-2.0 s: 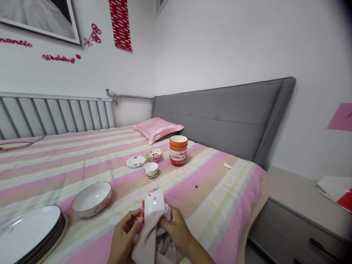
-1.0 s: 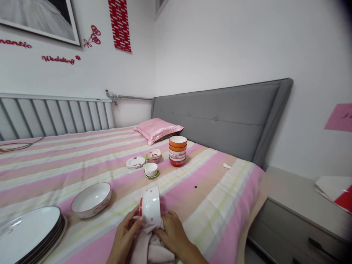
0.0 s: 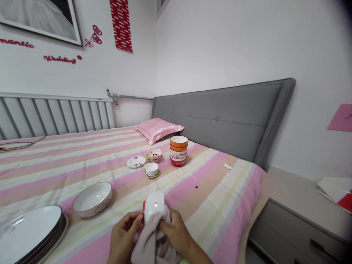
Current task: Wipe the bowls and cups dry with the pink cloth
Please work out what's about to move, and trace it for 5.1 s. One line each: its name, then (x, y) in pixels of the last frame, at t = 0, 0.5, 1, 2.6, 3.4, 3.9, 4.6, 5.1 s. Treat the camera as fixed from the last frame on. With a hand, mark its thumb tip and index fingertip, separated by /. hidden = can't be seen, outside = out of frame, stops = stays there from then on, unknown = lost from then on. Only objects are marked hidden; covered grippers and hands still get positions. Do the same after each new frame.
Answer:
white bowl with red floral pattern: (153, 207) (156, 205) (153, 205) (151, 206) (154, 204) (152, 206) (145, 208) (142, 209)
pale pink cloth: (153, 241) (153, 240) (151, 244) (151, 243) (157, 237) (151, 245) (149, 245) (177, 220)
left hand: (144, 216)/(144, 216) (148, 218)/(147, 206) (147, 217)/(144, 202) (145, 215)/(144, 219) (148, 219)/(148, 218) (144, 215)/(144, 215) unknown
right hand: (156, 221)/(152, 217) (152, 225)/(149, 219) (155, 233)/(149, 218) (160, 230)/(156, 220) (158, 219)/(156, 207) (163, 231)/(158, 219) (153, 231)/(148, 227) (185, 194)/(182, 193)

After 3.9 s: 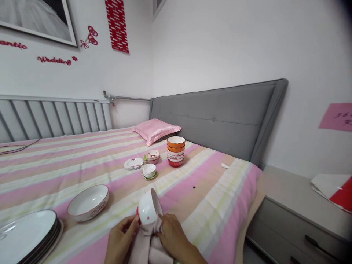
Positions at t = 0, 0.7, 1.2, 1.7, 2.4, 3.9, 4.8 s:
white bowl with red floral pattern: (150, 208) (142, 211) (139, 211) (121, 209) (128, 211) (164, 227) (157, 211)
pale pink cloth: (149, 247) (146, 248) (174, 222) (174, 221) (166, 216) (173, 202) (178, 200)
right hand: (161, 233)/(155, 221) (151, 234)/(145, 229) (183, 195)/(179, 194) (181, 194)/(174, 201) (173, 204)/(177, 199) (173, 194)/(165, 198) (171, 206)/(168, 197)

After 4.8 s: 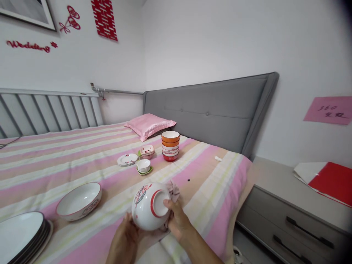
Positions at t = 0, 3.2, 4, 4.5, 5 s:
white bowl with red floral pattern: (151, 206) (156, 220) (154, 213) (153, 212) (151, 214)
pale pink cloth: (172, 194) (150, 194) (171, 218) (176, 198) (150, 211)
left hand: (134, 212)/(142, 202) (159, 222)/(169, 227) (158, 238)/(161, 245) (149, 236)/(160, 233) (160, 236)/(169, 228)
right hand: (164, 201)/(162, 192) (155, 194)/(147, 191) (162, 191)/(158, 194) (179, 181)/(179, 174) (156, 199)/(152, 182)

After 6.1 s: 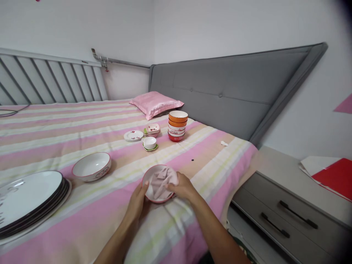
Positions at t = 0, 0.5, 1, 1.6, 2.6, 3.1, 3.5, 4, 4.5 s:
white bowl with red floral pattern: (159, 185) (165, 188) (163, 189) (159, 192) (158, 195) (160, 192) (159, 191) (158, 195) (160, 189)
pale pink cloth: (162, 183) (169, 183) (171, 183) (163, 182) (161, 189) (169, 184) (171, 180) (160, 184) (171, 177)
left hand: (149, 181)/(149, 175) (160, 197)/(154, 173) (151, 203)/(159, 176) (152, 192)/(153, 180) (158, 203)/(158, 182) (155, 204)/(155, 181) (152, 202)/(154, 180) (160, 202)/(157, 176) (154, 201)/(156, 174)
right hand: (168, 186)/(169, 178) (173, 183)/(172, 177) (175, 180)/(168, 169) (169, 181)/(171, 176) (159, 186)/(150, 184) (169, 181)/(158, 174) (174, 185)/(163, 173) (159, 183)/(152, 181) (173, 183)/(162, 169)

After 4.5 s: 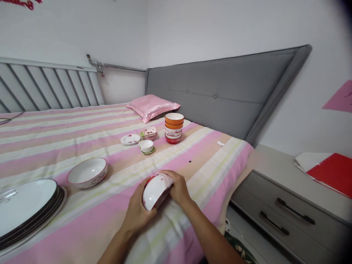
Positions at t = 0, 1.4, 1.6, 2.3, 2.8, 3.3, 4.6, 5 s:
white bowl with red floral pattern: (157, 193) (158, 193) (158, 193) (155, 200) (157, 196) (154, 193) (148, 197) (150, 195)
pale pink cloth: (168, 180) (169, 182) (170, 181) (157, 198) (166, 190) (167, 184) (155, 197) (162, 188)
left hand: (151, 205)/(152, 178) (152, 209)/(153, 181) (153, 208)/(153, 180) (158, 209)/(157, 183) (157, 210)/(155, 181) (154, 210)/(154, 180) (153, 207)/(150, 182) (151, 206)/(150, 183)
right hand: (170, 186)/(158, 173) (169, 186)/(159, 174) (169, 186)/(159, 174) (158, 193)/(146, 185) (169, 195)/(156, 179) (166, 191)/(159, 175) (157, 191)/(148, 182) (161, 194)/(154, 177)

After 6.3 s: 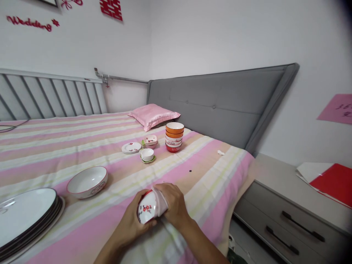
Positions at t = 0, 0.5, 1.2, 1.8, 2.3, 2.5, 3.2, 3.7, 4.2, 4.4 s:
pale pink cloth: (160, 202) (165, 196) (165, 197) (168, 194) (158, 206) (161, 201) (167, 195) (161, 201) (167, 197) (166, 196)
left hand: (157, 220)/(151, 193) (152, 216)/(148, 191) (154, 219)/(151, 191) (153, 220)/(148, 189) (153, 220)/(154, 190) (153, 219)/(152, 189) (153, 218)/(148, 185) (155, 216)/(149, 186) (149, 215)/(146, 185) (152, 218)/(147, 185)
right hand: (160, 201)/(153, 188) (166, 203)/(158, 185) (164, 202)/(156, 185) (165, 199)/(158, 183) (157, 202)/(149, 191) (159, 204)/(152, 187) (165, 201)/(158, 184) (160, 199)/(153, 187) (166, 203)/(158, 186) (165, 195)/(158, 182)

